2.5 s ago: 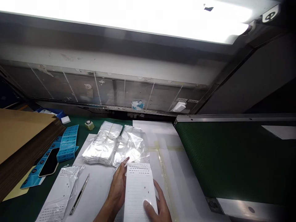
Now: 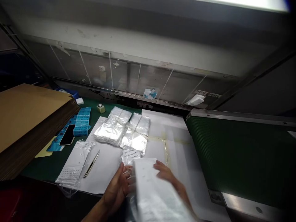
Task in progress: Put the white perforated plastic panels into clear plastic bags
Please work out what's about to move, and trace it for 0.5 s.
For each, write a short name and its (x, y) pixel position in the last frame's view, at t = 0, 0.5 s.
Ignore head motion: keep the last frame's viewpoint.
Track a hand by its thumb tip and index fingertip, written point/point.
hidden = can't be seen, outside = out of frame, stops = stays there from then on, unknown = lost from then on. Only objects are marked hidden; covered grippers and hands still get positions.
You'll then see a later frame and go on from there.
stack of white perforated panels: (155, 191) (125, 171)
clear plastic bag: (154, 192) (125, 171)
left hand: (126, 163)/(135, 168) (122, 160)/(120, 157)
right hand: (158, 187)/(156, 175) (145, 168)/(147, 167)

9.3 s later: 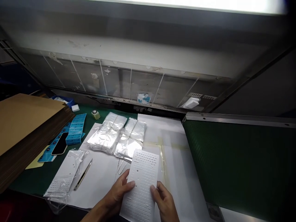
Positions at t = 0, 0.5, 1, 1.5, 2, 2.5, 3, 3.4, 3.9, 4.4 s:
stack of white perforated panels: (141, 186) (145, 186) (144, 187) (143, 188) (158, 180) (159, 179) (160, 182) stops
left hand: (135, 181)/(139, 168) (138, 178)/(142, 168) (140, 177)/(142, 170) (140, 176)/(141, 173) (135, 155)/(135, 157) (135, 153)/(132, 154) (130, 154)/(130, 154) (132, 156)/(131, 157) (133, 159)/(132, 157) (130, 150)/(130, 152)
right hand: (152, 183)/(148, 181) (156, 182)/(151, 180) (155, 184)/(149, 184) (155, 183)/(149, 183) (159, 187)/(162, 181) (162, 192)/(163, 183) (165, 190)/(168, 177) stops

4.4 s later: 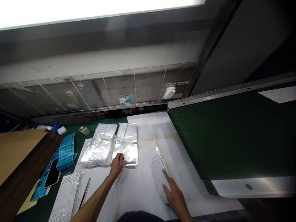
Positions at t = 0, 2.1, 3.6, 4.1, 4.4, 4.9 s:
stack of white perforated panels: (160, 178) hidden hidden (136, 175) (141, 174) (132, 185)
clear plastic bag: (126, 145) (143, 163) hidden (141, 187) (141, 187) (134, 185)

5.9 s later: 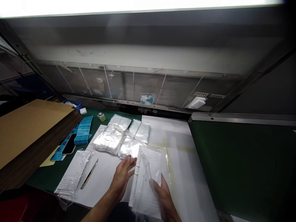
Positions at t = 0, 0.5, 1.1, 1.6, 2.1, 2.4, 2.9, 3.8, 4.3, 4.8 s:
stack of white perforated panels: (146, 181) (158, 174) (163, 172) (167, 165) (245, 218) outside (162, 196) (126, 182) stops
clear plastic bag: (148, 184) (156, 180) (157, 177) (165, 166) (242, 219) outside (162, 196) (126, 182) stops
left hand: (128, 160)/(133, 158) (138, 184)/(140, 182) (127, 181)/(125, 174) (150, 182)/(147, 180) (180, 193)/(178, 200) (204, 210)/(202, 215) (158, 189)/(161, 177) (122, 173)/(125, 176) (120, 168)/(124, 172) (123, 169)/(124, 170)
right hand: (154, 178)/(153, 167) (166, 168)/(163, 163) (168, 164)/(168, 160) (163, 167)/(174, 161) (253, 215)/outside outside (172, 192)/(169, 180) (131, 182)/(130, 178) (132, 183)/(128, 181) (130, 190)/(131, 181)

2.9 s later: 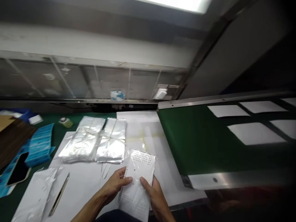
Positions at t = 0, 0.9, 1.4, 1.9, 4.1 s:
stack of white perforated panels: (137, 184) (105, 184) (104, 184) (106, 183) hidden
clear plastic bag: (137, 184) (105, 184) (104, 184) (106, 183) hidden
single white perforated panel: (254, 133) hidden hidden hidden (246, 117)
left hand: (132, 180)/(135, 167) (99, 177)/(103, 179) (96, 173)/(101, 176) (100, 173)/(102, 173) unknown
right hand: (144, 177)/(144, 167) (110, 182)/(110, 178) (110, 184)/(108, 183) (110, 190)/(111, 181) (242, 121)/(242, 123)

